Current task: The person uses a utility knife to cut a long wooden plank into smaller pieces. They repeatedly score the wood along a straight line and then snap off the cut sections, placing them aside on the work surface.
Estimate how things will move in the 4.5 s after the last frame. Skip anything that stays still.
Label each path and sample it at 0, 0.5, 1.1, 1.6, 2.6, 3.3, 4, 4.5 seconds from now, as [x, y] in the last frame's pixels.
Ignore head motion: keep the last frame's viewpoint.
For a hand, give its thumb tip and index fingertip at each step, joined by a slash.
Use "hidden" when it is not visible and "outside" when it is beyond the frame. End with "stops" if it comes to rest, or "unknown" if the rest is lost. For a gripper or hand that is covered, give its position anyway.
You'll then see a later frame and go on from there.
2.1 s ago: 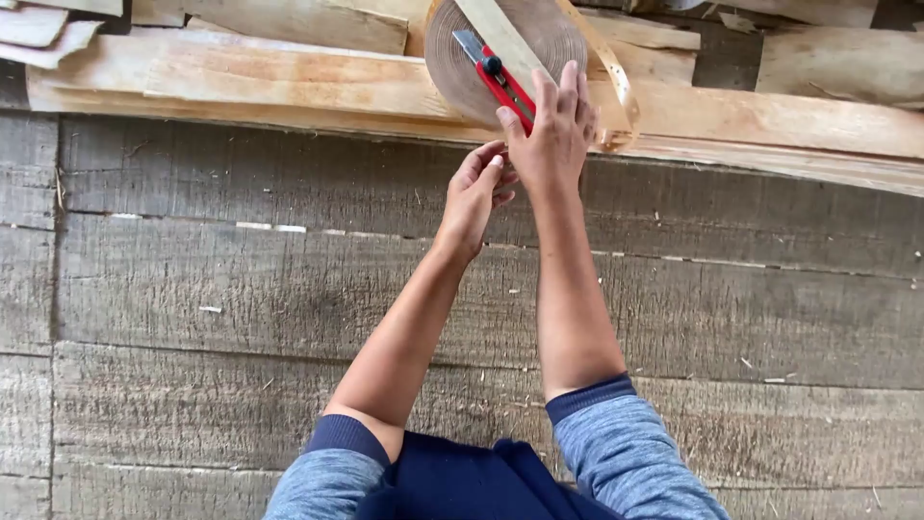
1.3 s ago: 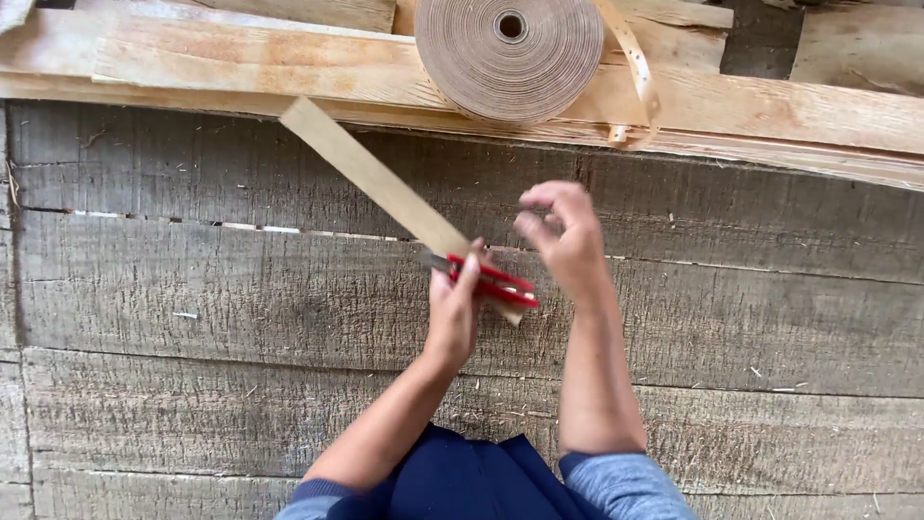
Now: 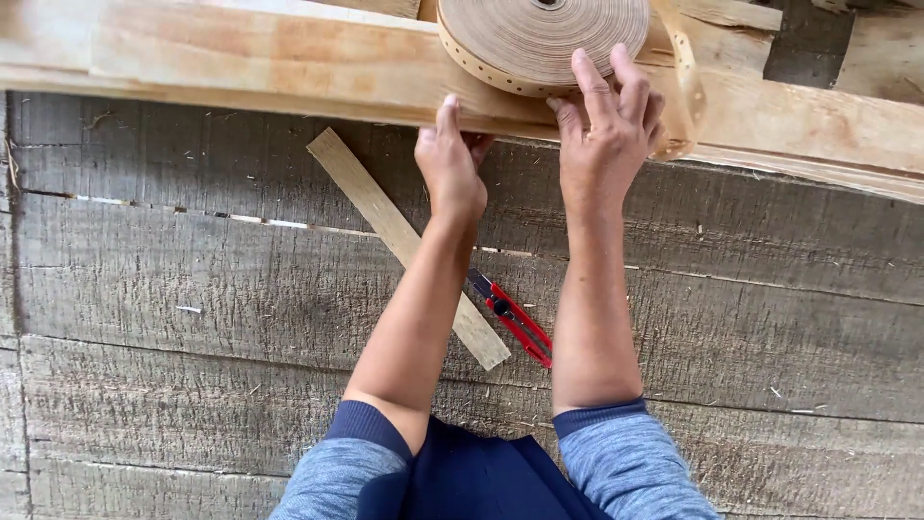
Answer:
red utility knife: [511, 316] [511, 316] [511, 316] [511, 316] [512, 289] [483, 306] [502, 321] [531, 432]
short wooden straightedge: [407, 247] [407, 247] [407, 247] [407, 247] [407, 247] [407, 247] [454, 303] [452, 438]
roll of brown paper tape: [544, 20] [543, 34] [540, 121] hidden hidden hidden hidden hidden
long narrow veneer strip: [549, 90] [547, 231] [533, 385] outside outside outside outside [522, 509]
bundle of long veneer sheets: [462, 104] [456, 252] [437, 370] outside outside outside outside outside
left hand: [449, 97]/[458, 112] [448, 251]/[459, 261] [377, 347]/[389, 329] outside/[348, 480] outside/[494, 463] [505, 513]/[493, 458] [499, 489]/[495, 455] [478, 490]/[481, 446]
right hand: [560, 100]/[584, 55] [596, 107]/[588, 67] [697, 242]/[776, 218] [489, 517]/[493, 477] [519, 369]/[530, 336] [467, 348]/[500, 330] [513, 366]/[519, 347] [543, 463]/[550, 447]

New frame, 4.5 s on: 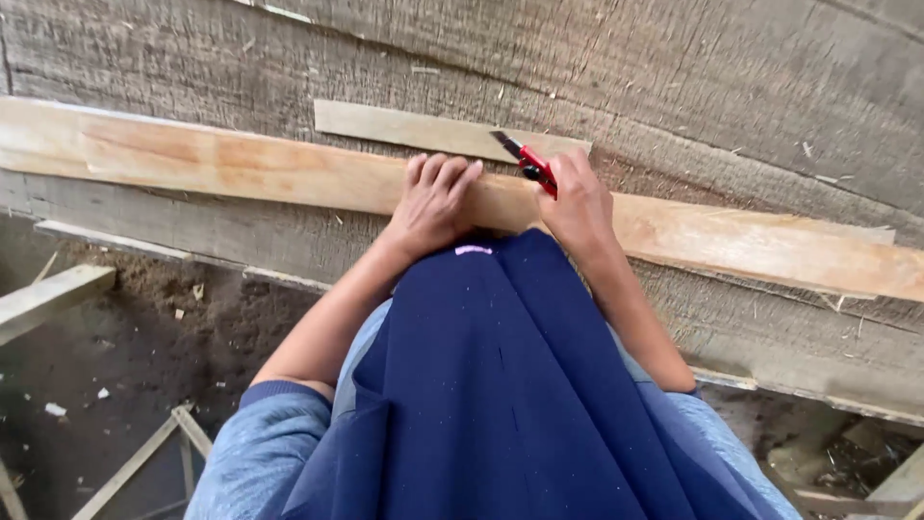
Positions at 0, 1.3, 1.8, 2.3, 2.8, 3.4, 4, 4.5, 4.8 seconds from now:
red utility knife: [531, 165] [503, 195] [493, 225] [530, 204] [647, 167] [532, 179] [508, 117] [616, 125] [570, 168]
short wooden straightedge: [450, 134] [461, 149] [461, 149] [461, 149] [461, 149] [461, 149] [428, 123] [576, 123] [530, 147]
long narrow veneer strip: [513, 202] [506, 196] [489, 244] [571, 248] [701, 287] [693, 277] [693, 277] [693, 277] [681, 272]
bundle of long veneer sheets: [440, 188] [416, 269] [416, 269] [416, 269] [416, 269] [430, 206] [437, 177] [477, 158] [468, 123]
left hand: [468, 225]/[479, 168] [438, 197]/[451, 143] [419, 240]/[435, 208] [503, 248]/[520, 221] [523, 256]/[562, 229] [425, 207]/[448, 173] [422, 196]/[454, 149] [431, 150]/[463, 130] [492, 247]/[482, 202]
right hand: [539, 188]/[550, 171] [512, 221]/[530, 204] [497, 258]/[511, 221] [533, 246]/[542, 217] [638, 174]/[657, 172] [554, 201]/[545, 182] [523, 151]/[530, 137] [605, 134]/[619, 127] [560, 181]/[569, 174]

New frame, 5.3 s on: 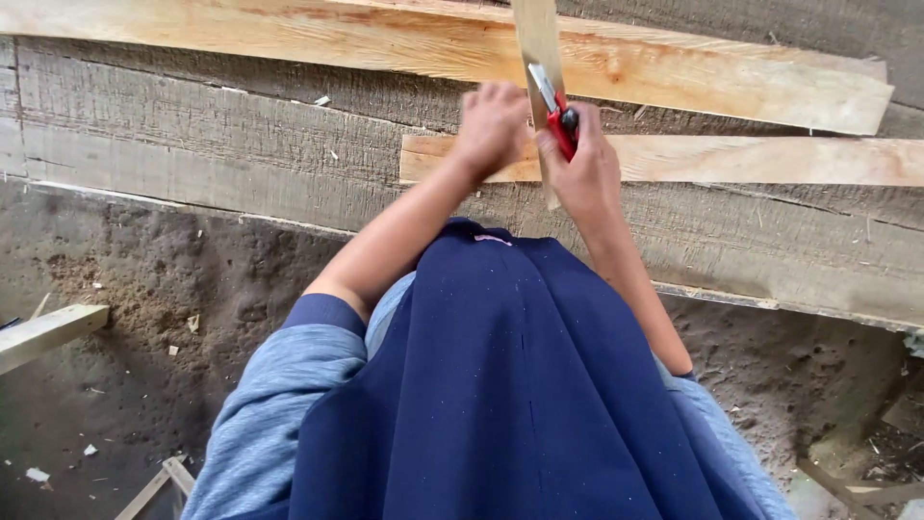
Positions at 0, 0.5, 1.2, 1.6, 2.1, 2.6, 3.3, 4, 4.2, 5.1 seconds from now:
red utility knife: [560, 121] [498, 201] [441, 220] [452, 225] [456, 227] [464, 229] [497, 190] [477, 166] [474, 164] [491, 201]
short wooden straightedge: [541, 79] [480, 136] [444, 153] [458, 150] [465, 166] [466, 154] [456, 154] [456, 141] stops
long narrow veneer strip: [700, 159] [659, 166] [626, 160] [660, 170] [639, 170] [669, 165] [659, 153] stops
left hand: [509, 121]/[535, 109] [392, 74]/[409, 73] [423, 148]/[423, 118] [457, 179]/[452, 133] [460, 187]/[459, 132] [462, 194]/[460, 130] [463, 210]/[458, 128] stops
right hand: [538, 133]/[560, 120] [474, 216]/[511, 203] [430, 226]/[475, 189] [436, 233]/[482, 190] [440, 236]/[483, 186] [444, 236]/[479, 184] [481, 184]/[489, 184] [466, 174]/[488, 137] [462, 175]/[484, 139] [480, 203]/[497, 182]

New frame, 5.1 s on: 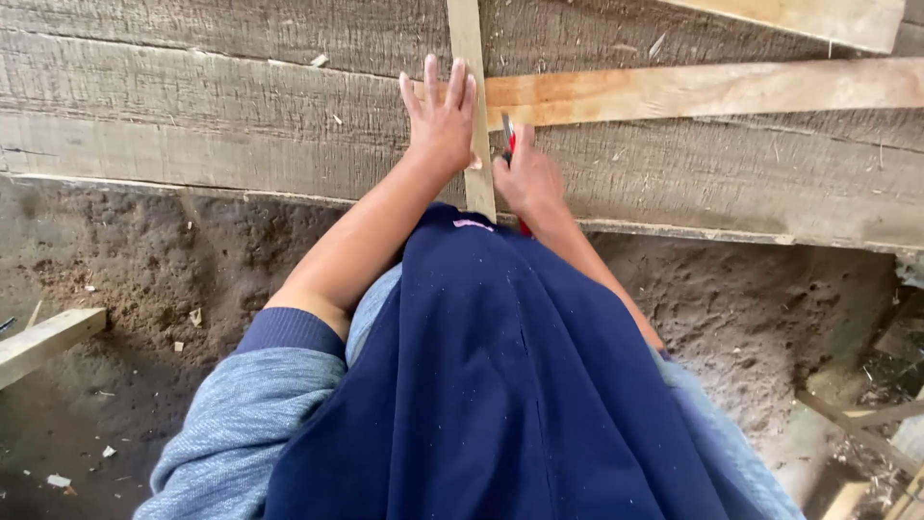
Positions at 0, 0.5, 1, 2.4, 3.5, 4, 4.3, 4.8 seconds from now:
red utility knife: [513, 156] [500, 141] [497, 152] [498, 137] [506, 144] [501, 138] [504, 163] [517, 203]
short wooden straightedge: [469, 98] [469, 78] [470, 85] [469, 79] [470, 87] [470, 85] [472, 88] [472, 102]
left hand: [479, 163]/[471, 76] [476, 159]/[470, 73] [455, 141]/[470, 78] [475, 161]/[471, 75] [481, 162]/[470, 76] [480, 163]/[471, 75] [464, 151]/[473, 76] [483, 168]/[473, 76]
right hand: [502, 158]/[517, 135] [482, 114]/[498, 98] [480, 126]/[495, 110] [480, 113]/[498, 95] [491, 122]/[505, 113] [482, 114]/[499, 98] [487, 142]/[500, 123] [476, 161]/[506, 167]

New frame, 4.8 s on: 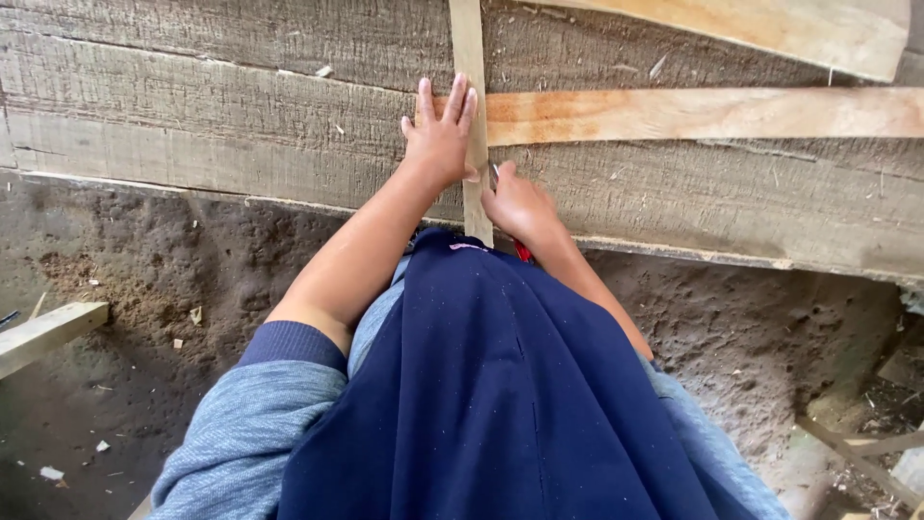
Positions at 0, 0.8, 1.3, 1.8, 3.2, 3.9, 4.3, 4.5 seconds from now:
red utility knife: [511, 217] [505, 162] [503, 186] [492, 161] [494, 153] [641, 189] stops
short wooden straightedge: [471, 116] [472, 103] [473, 108] [472, 103] [474, 99] [477, 91] [573, 88] [597, 77]
long narrow veneer strip: [693, 114] [693, 114] [693, 114] [693, 114] [693, 114] [693, 114] [710, 129] [713, 132]
left hand: [480, 180]/[473, 90] [479, 177]/[472, 91] [457, 150]/[473, 91] [473, 174]/[473, 90] [450, 135]/[476, 93] [453, 134]/[475, 81] [445, 136]/[460, 96] [445, 119]/[459, 99]
right hand: [472, 174]/[502, 180] [482, 128]/[501, 100] [483, 159]/[498, 138] [477, 165]/[497, 166] [483, 161]/[500, 156] [478, 145]/[511, 111] [583, 118]/[595, 87] [531, 100]/[530, 92]

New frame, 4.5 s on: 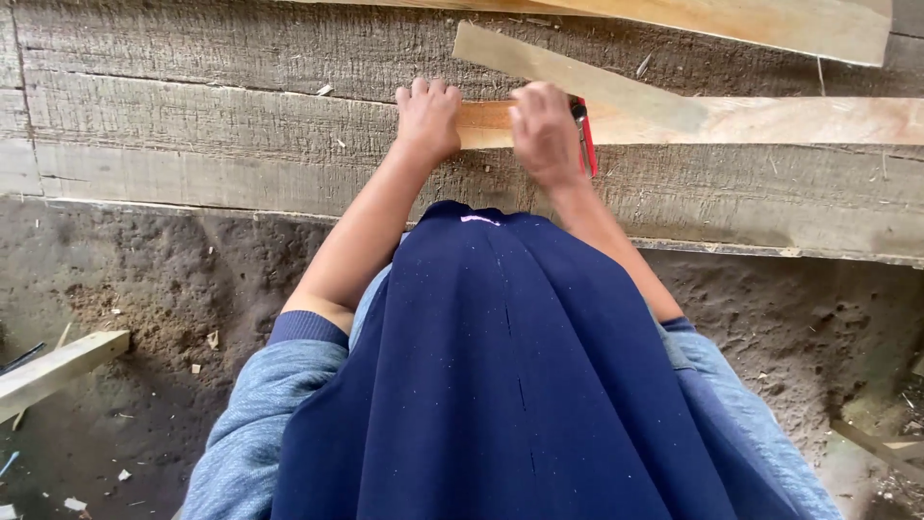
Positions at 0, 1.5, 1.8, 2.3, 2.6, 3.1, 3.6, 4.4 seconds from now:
short wooden straightedge: [580, 79] [633, 113] stops
long narrow veneer strip: [693, 120] [717, 111] [714, 111] [710, 104] [706, 104] [713, 106] [711, 108] [696, 111]
small veneer offcut: hidden hidden hidden hidden hidden [454, 133] [451, 136] [425, 144]
left hand: [438, 128]/[451, 110] [489, 107]/[472, 115] [487, 111]/[480, 119] [479, 116]/[478, 137] [494, 129]/[487, 142] [492, 122]/[479, 128] [487, 128]/[488, 116] [488, 131]/[501, 99]
right hand: [516, 104]/[515, 96] [507, 105]/[528, 110] [501, 105]/[523, 109] [509, 88]/[525, 100] [508, 91]/[524, 98] [508, 138]/[509, 92] [505, 138]/[509, 89] [569, 98]/[552, 104]

